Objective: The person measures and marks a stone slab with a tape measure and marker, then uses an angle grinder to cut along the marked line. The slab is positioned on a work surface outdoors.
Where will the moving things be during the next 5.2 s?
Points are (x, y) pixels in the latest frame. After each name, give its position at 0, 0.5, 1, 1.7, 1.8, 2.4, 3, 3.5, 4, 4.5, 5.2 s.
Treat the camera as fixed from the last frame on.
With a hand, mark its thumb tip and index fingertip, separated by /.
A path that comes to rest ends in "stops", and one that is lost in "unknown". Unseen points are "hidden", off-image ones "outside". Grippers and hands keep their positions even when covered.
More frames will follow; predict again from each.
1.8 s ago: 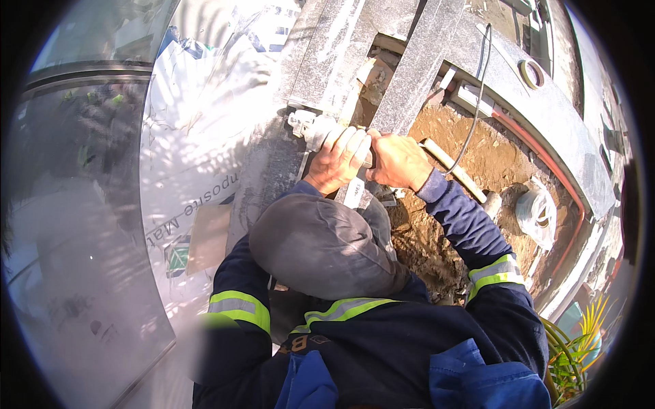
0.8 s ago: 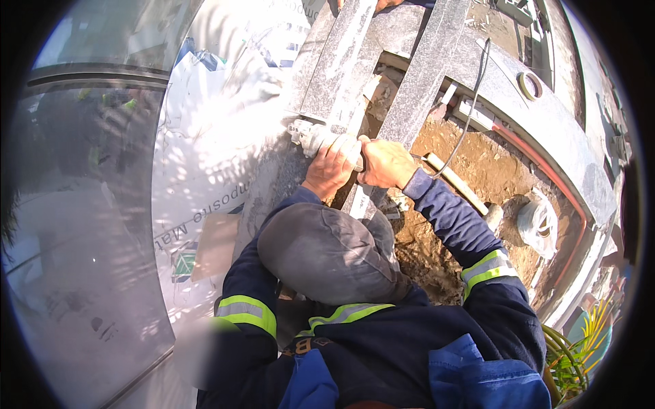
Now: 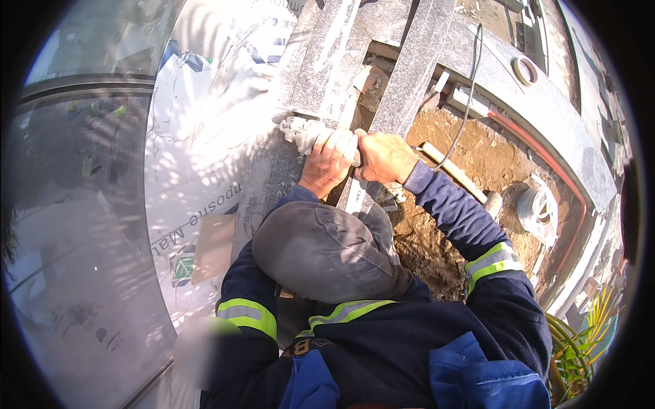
dusty corded angle grinder: (316, 138) (314, 136) (312, 134) (315, 140) (315, 140) (315, 137) (314, 135) (320, 139) (298, 137) (296, 93) (351, 93)
left hand: (347, 155)/(353, 139) (340, 154)/(345, 138) (332, 154)/(338, 139) (343, 157)/(349, 142) (343, 157)/(348, 142) (343, 154)/(350, 139) (339, 155)/(345, 138) (342, 159)/(351, 143) (311, 173)/(315, 161) (285, 230)/(265, 214) (285, 227)/(266, 208)
right hand: (361, 171)/(365, 146) (361, 166)/(361, 145) (358, 162)/(359, 147) (364, 170)/(362, 147) (364, 170)/(362, 147) (365, 167)/(364, 150) (364, 166)/(363, 150) (365, 172)/(367, 151) (330, 164)/(332, 135) (332, 148)/(331, 120) (365, 163)/(374, 142)

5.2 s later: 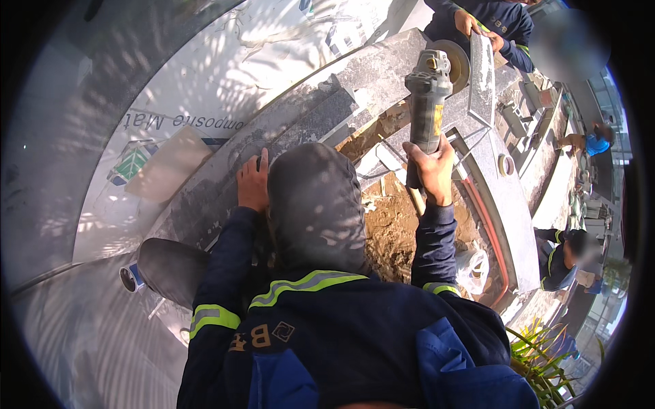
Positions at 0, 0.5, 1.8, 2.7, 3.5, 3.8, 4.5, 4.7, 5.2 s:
dusty corded angle grinder: (429, 100) (420, 110) (415, 116) (387, 112) (502, 168) (491, 163) (485, 160) (482, 155) (490, 164)
left hand: (266, 177)/(263, 148) (269, 176)/(262, 149) (310, 140)/(300, 122) (372, 120)/(366, 110) (259, 123)/(253, 114) (232, 139)/(225, 132) (237, 142)/(229, 132) (219, 140)/(212, 130) (216, 149)/(209, 143)
right hand: (408, 145)/(417, 138) (403, 152)/(413, 143) (402, 153)/(416, 145) (385, 145)/(402, 140) (492, 191)/(508, 191) (486, 190)/(499, 188) (479, 187)/(497, 182) (480, 184)/(497, 178) (485, 195)/(509, 194)

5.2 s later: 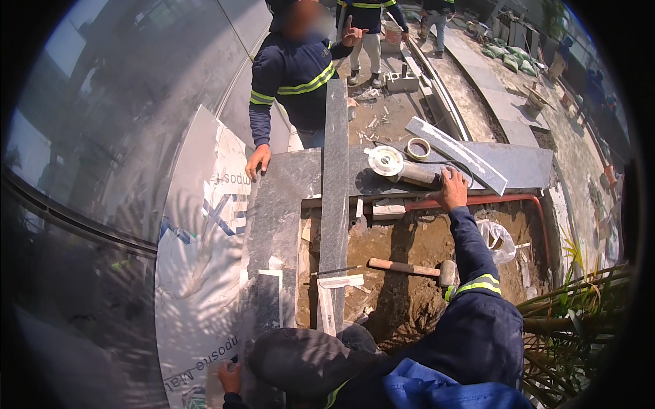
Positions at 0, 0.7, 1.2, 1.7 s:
left hand: (239, 365)/(232, 364) (240, 362)/(233, 358) (227, 364)/(218, 358) (259, 379)/(251, 376)
right hand: (431, 195)/(444, 167) (297, 206)/(291, 160) (190, 407)/(161, 394) outside

